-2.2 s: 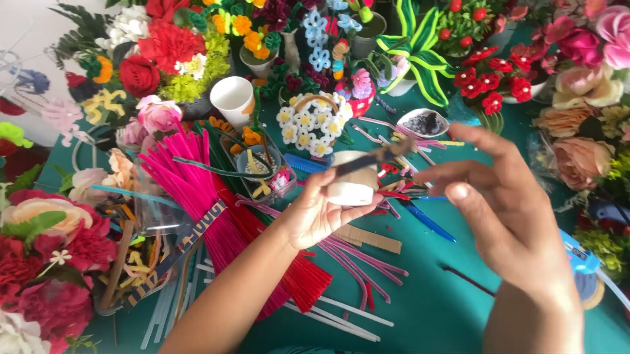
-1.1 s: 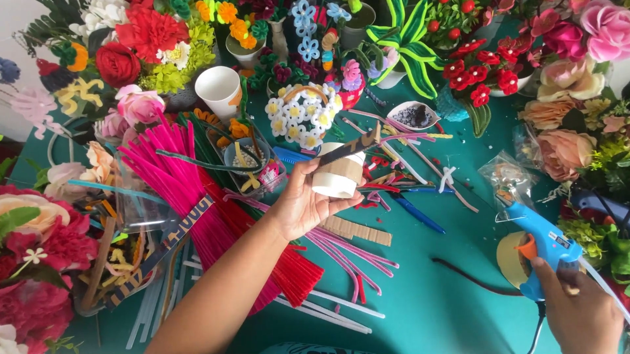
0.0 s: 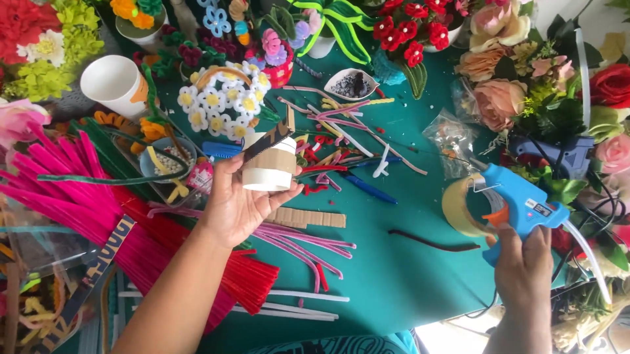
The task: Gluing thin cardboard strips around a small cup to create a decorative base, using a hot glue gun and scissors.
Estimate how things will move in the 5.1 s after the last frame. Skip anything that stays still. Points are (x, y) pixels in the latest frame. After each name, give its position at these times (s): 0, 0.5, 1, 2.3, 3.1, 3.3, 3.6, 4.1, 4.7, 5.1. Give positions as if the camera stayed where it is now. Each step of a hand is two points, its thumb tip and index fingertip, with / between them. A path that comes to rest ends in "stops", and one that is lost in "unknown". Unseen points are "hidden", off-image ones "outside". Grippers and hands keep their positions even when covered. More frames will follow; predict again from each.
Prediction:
small white cup wrapped with cardboard strip: (269, 163) (270, 163) (268, 163) (270, 163) (281, 173) (282, 175) stops
light blue hot glue gun: (523, 205) (562, 197) (515, 175) (368, 228) (351, 186) (348, 183) (349, 179) (345, 175) stops
long translucent glue stick: (591, 258) (609, 254) (574, 192) (413, 310) (470, 213) (467, 210) (466, 192) (461, 178) stops
left hand: (239, 154)/(277, 144) (241, 154)/(279, 146) (239, 154)/(276, 143) (240, 154)/(276, 146) (263, 160)/(290, 156) (267, 161)/(292, 158) (266, 159)/(289, 164) stops
right hand: (505, 226)/(504, 219) (543, 224)/(528, 211) (505, 214)/(484, 190) (381, 239)/(391, 199) (350, 210)/(344, 208) (346, 208)/(343, 209) (347, 202)/(354, 223) (344, 193)/(361, 227) (345, 193)/(366, 230) (346, 194)/(366, 228)

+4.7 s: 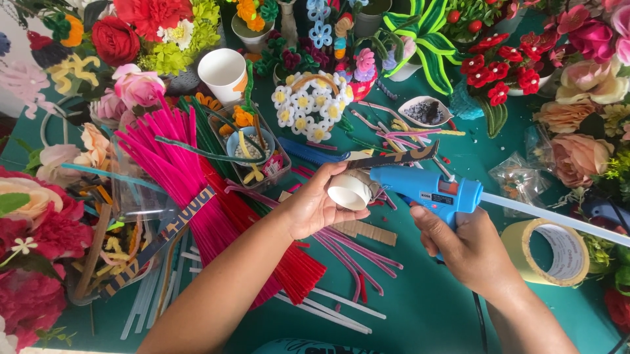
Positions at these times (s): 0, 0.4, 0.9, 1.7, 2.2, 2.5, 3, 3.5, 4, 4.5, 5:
light blue hot glue gun: (426, 192) (428, 193) (435, 197) (441, 202) (426, 193) (433, 197) (442, 204) (440, 203) (440, 203) stops
long translucent glue stick: (554, 217) (556, 218) (560, 225) (564, 229) (557, 225) (559, 225) (565, 235) stops
right hand: (417, 212)/(429, 252) (419, 213)/(431, 251) (426, 218)/(439, 257) (431, 222)/(414, 225) (418, 212)/(408, 225) (424, 214)/(423, 240) (433, 229)/(446, 267) (430, 230)/(445, 262) (429, 226)/(431, 230) (433, 229)/(450, 267) (436, 230)/(443, 250)

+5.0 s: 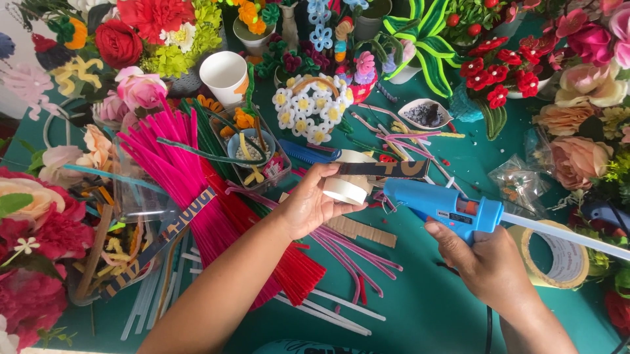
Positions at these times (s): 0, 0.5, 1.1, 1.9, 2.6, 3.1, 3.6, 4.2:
small white cup wrapped with cardboard strip: (349, 178) (350, 178) (332, 155) (361, 203) (360, 211) stops
light blue hot glue gun: (444, 206) (442, 207) (464, 199) (532, 220) (435, 222) (414, 214) (418, 219) (419, 218)
long translucent glue stick: (565, 235) (567, 245) (594, 272) (615, 297) (555, 314) (513, 278) (578, 326) (553, 302)
left hand: (334, 167)/(357, 165) (334, 166)/(357, 165) (309, 154)/(332, 137) (359, 235)/(360, 185) (417, 263)/(430, 246) (407, 256)/(414, 217) (410, 263)/(415, 226) (411, 267)/(411, 245)
right hand: (436, 231)/(442, 250) (431, 232)/(440, 248) (449, 217)/(433, 206) (545, 241)/(530, 210) (437, 249)/(411, 219) (471, 300)/(506, 299) (490, 271)/(500, 263) (496, 270)/(499, 255)

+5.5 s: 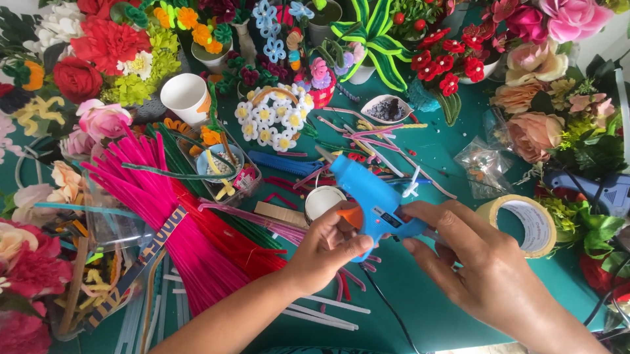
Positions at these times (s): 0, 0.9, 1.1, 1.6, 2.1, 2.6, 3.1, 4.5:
small white cup wrapped with cardboard strip: (324, 204) (324, 204) (324, 204) (324, 204) (324, 204) (324, 204) (321, 209) (320, 186)
light blue hot glue gun: (374, 200) (373, 194) (368, 192) (367, 191) (365, 190) (387, 207) (498, 211) (430, 197)
long translucent glue stick: (472, 258) (462, 259) (454, 259) (460, 254) (460, 249) (473, 261) (551, 267) (516, 220)
left hand: (366, 242)/(372, 222) (363, 236)/(373, 220) (354, 233)/(366, 206) (359, 237)/(368, 213) (361, 233)/(369, 215) (378, 251)/(395, 234) (328, 240)/(314, 192) (296, 169)/(328, 165)
right hand: (410, 250)/(406, 216) (427, 234)/(436, 210) (414, 250)/(438, 207) (425, 237)/(424, 216) (424, 226)/(420, 212) (402, 238)/(393, 230) (513, 243)/(493, 219) (448, 220)/(428, 222)

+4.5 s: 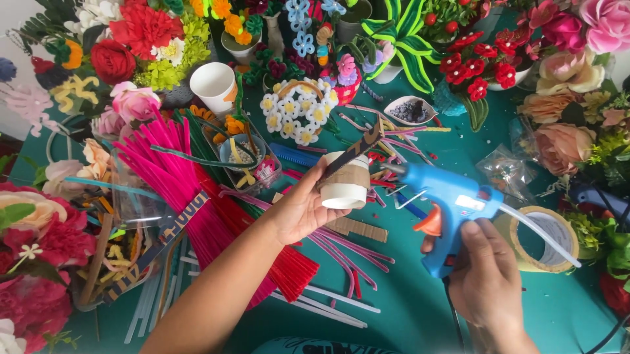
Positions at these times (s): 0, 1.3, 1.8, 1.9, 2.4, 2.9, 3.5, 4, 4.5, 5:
small white cup wrapped with cardboard strip: (345, 181) (344, 183) (344, 184) (344, 186) (342, 183) (339, 177) (324, 175) (326, 180) (328, 184) (331, 186)
light blue hot glue gun: (453, 202) (449, 210) (451, 212) (443, 212) (449, 214) (458, 214) (462, 219) (451, 213) (430, 204) (426, 200)
long translucent glue stick: (543, 231) (565, 231) (568, 236) (565, 234) (569, 244) (563, 250) (561, 251) (559, 246) (546, 227) (542, 217)
left hand: (321, 163)/(351, 162) (321, 165)/(354, 162) (319, 164)/(355, 164) (318, 163)/(357, 165) (314, 161)/(354, 160) (311, 161)/(351, 164) (308, 165)/(339, 162) (314, 165)/(339, 162) (313, 169)/(342, 167) (315, 170)/(343, 173)
right hand: (470, 225)/(449, 226) (464, 232)/(450, 234) (467, 235)/(449, 229) (459, 238)/(445, 233) (463, 238)/(449, 241) (477, 235)/(459, 237) (481, 239)/(461, 239) (450, 236)/(447, 228) (429, 230)/(434, 209) (427, 226)/(432, 203)

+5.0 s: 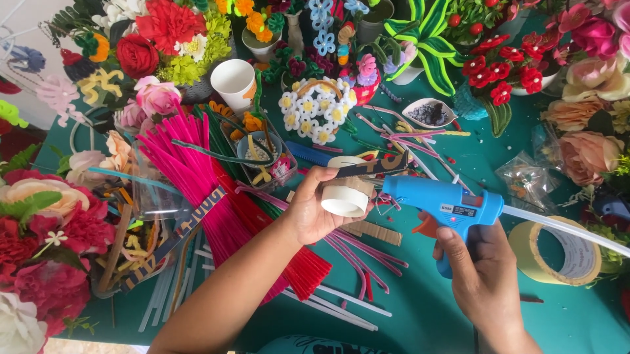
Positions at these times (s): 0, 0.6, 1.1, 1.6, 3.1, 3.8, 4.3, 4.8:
light blue hot glue gun: (444, 205) (439, 206) (444, 207) (468, 220) (433, 207) (437, 206) (436, 206) (441, 213)
long translucent glue stick: (568, 228) (561, 232) (565, 233) (569, 254) (554, 240) (556, 235) (557, 241) (564, 250)
left hand: (332, 170)/(359, 174) (344, 173)/(360, 175) (344, 173)/(357, 175) (334, 167)/(356, 167) (343, 173)/(358, 173) stops
right hand: (445, 232)/(450, 208) (433, 237)/(438, 223) (438, 234)/(416, 222) (442, 243)/(428, 227) (422, 221)/(415, 248) (425, 218)/(425, 252) (422, 218)/(419, 250) (427, 226)/(424, 255)

